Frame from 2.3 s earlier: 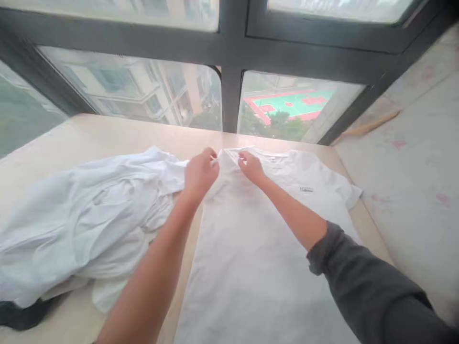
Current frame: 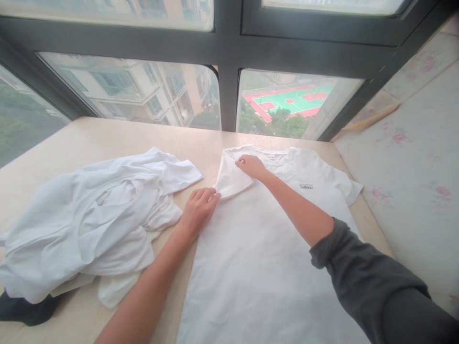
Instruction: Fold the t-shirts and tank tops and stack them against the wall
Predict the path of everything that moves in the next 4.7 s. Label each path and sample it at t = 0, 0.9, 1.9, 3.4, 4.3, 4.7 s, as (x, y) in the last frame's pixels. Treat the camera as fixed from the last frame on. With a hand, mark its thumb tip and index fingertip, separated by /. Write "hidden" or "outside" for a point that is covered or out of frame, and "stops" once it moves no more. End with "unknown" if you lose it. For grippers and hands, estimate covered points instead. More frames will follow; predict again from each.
white t-shirt with small chest logo: (263, 239) (264, 239) (263, 233) (263, 231) (278, 227) (272, 227)
left hand: (215, 200)/(220, 198) (227, 207)/(228, 193) (255, 228)/(257, 210) (336, 289)/(340, 270) (321, 153)/(315, 154) (319, 153)/(312, 151)
right hand: (236, 163)/(238, 164) (228, 161)/(220, 155) (340, 184)/(340, 183) (336, 197)/(326, 181) (343, 200)/(331, 195) (345, 203)/(332, 197)

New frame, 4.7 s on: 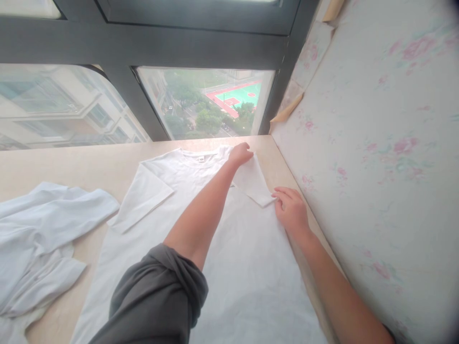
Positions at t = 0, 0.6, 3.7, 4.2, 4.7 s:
white t-shirt with small chest logo: (215, 247) (209, 244) (189, 273) (187, 284) (186, 285)
left hand: (254, 153)/(250, 151) (235, 176)/(233, 173) unknown
right hand: (279, 201)/(268, 197) (251, 177)/(248, 167) (208, 179)/(208, 173) (215, 188)/(218, 173) (209, 190)/(216, 175)

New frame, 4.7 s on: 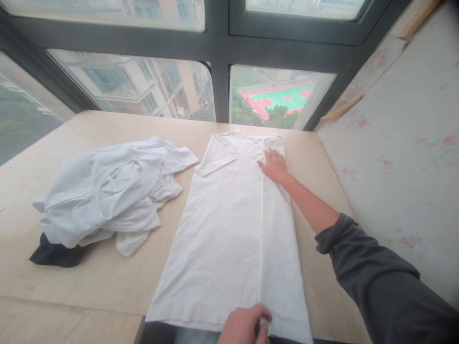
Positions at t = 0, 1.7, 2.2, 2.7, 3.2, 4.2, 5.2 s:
white t-shirt with small chest logo: (239, 216) (258, 222) (257, 222) (255, 217) (259, 218) (260, 226) (284, 266)
right hand: (259, 161)/(265, 151) (254, 149)/(254, 145) (251, 167)/(254, 157) (265, 239)/(260, 225) (302, 327)/(289, 329) (314, 336)/(297, 331) (396, 343)/(377, 331)

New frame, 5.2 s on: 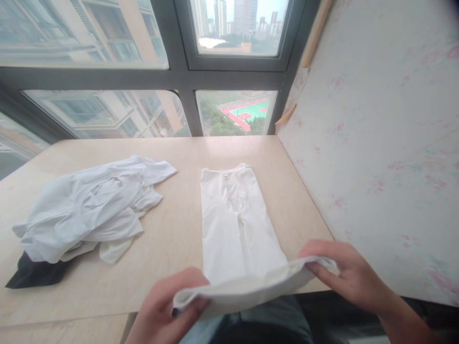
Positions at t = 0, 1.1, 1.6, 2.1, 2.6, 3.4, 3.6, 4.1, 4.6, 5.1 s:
white t-shirt with small chest logo: (240, 234) (231, 204) (232, 205) (230, 197) (223, 167) (218, 173) (227, 214) (231, 219) (231, 223) (227, 197)
right hand: (309, 263)/(298, 259) (240, 180)/(236, 172) (244, 181)/(244, 175) (246, 164)/(247, 163) (239, 141)/(240, 141) (272, 182)/(271, 177) (289, 267)/(282, 265) (286, 308)/(264, 301) (286, 304)/(271, 304) (256, 187)/(256, 179)

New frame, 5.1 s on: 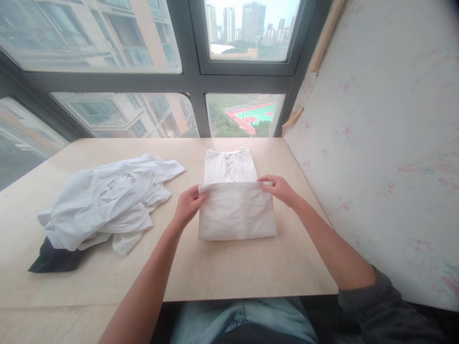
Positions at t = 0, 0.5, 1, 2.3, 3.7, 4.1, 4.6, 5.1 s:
white t-shirt with small chest logo: (234, 194) (232, 191) (232, 192) (234, 206) (239, 208) (238, 208) (269, 188) (275, 175)
left hand: (209, 193)/(208, 192) (208, 189)/(204, 186) (204, 230)/(200, 221) (203, 260)/(214, 251) (238, 206)/(238, 192) (236, 207)/(231, 192) (212, 218)/(211, 206) (213, 219)/(212, 207)
right hand: (262, 185)/(263, 178) (261, 184)/(263, 181) (270, 220)/(269, 211) (281, 239)/(270, 237) (245, 201)/(241, 191) (245, 203)/(243, 190) (276, 184)/(276, 172) (269, 180)/(274, 172)

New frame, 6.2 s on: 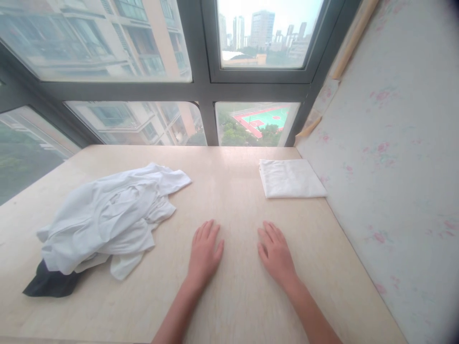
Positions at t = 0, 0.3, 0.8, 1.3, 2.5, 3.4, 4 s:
white t-shirt with black lettering and green print: (109, 208) (109, 208) (109, 208) (116, 204) (218, 236) (215, 247) (226, 248)
left hand: (220, 240)/(220, 226) (220, 251)/(221, 236) (115, 242)/(103, 231) (104, 213)/(98, 209) (263, 312)/(279, 294) (178, 260)/(177, 253) (197, 248)/(205, 236)

